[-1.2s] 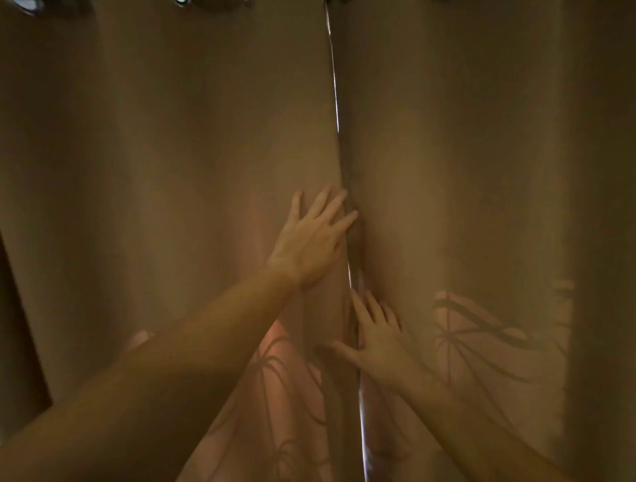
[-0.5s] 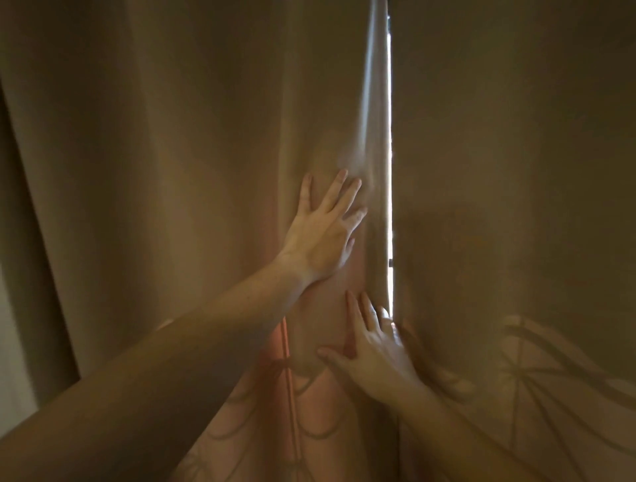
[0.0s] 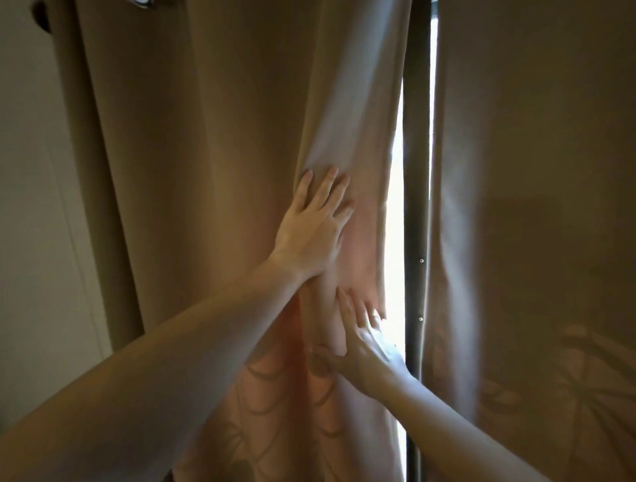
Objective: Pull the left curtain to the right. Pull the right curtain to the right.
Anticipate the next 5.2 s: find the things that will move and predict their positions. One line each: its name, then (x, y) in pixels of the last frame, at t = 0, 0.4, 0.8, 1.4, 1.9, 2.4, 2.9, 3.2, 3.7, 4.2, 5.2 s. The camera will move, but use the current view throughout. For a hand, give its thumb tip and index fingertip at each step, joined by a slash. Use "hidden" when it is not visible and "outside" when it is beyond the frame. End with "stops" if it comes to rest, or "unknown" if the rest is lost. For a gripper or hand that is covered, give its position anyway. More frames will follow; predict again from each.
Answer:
brown curtain panel: (248, 229) (217, 219) (183, 213) (156, 223) (131, 225) (115, 220) (112, 228) (123, 233) (153, 239) (164, 247) (164, 247)
brown curtain panel: (542, 238) (542, 238) (542, 238) (542, 238) (542, 238) (542, 238) (542, 238) (542, 238) (542, 238) (542, 238) (547, 253)
left hand: (344, 228)/(352, 199) (276, 225)/(286, 195) (216, 223)/(226, 195) (151, 222)/(162, 198) (109, 223)/(120, 202) (90, 222)/(102, 201) (88, 225)/(99, 204) (97, 232)/(107, 207) (147, 232)/(151, 207) (221, 231)/(223, 197) (438, 227)/(447, 183)
right hand: (312, 345)/(345, 286) (246, 340)/(281, 281) (176, 330)/(219, 273) (118, 318)/(158, 269) (78, 317)/(121, 269) (62, 317)/(104, 268) (59, 321)/(103, 273) (71, 328)/(113, 278) (124, 339)/(157, 286) (197, 338)/(222, 280) (374, 327)/(386, 273)

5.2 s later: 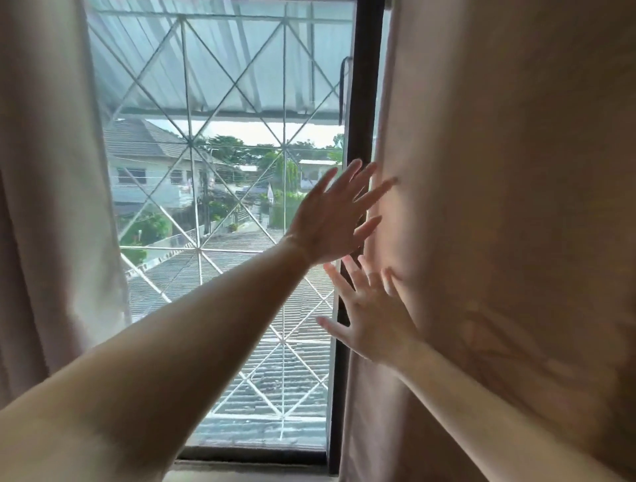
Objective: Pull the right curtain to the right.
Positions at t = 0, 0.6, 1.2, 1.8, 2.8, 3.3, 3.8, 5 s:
brown curtain panel: (507, 238) (527, 239) (604, 236) outside outside outside outside outside
left hand: (381, 215)/(391, 174) (432, 202)/(446, 159) (491, 195)/(502, 151) (612, 203)/(598, 152) outside outside outside outside
right hand: (317, 314)/(328, 259) (367, 292)/(384, 248) (421, 300)/(437, 256) (531, 319)/(540, 269) (617, 304)/outside outside outside outside

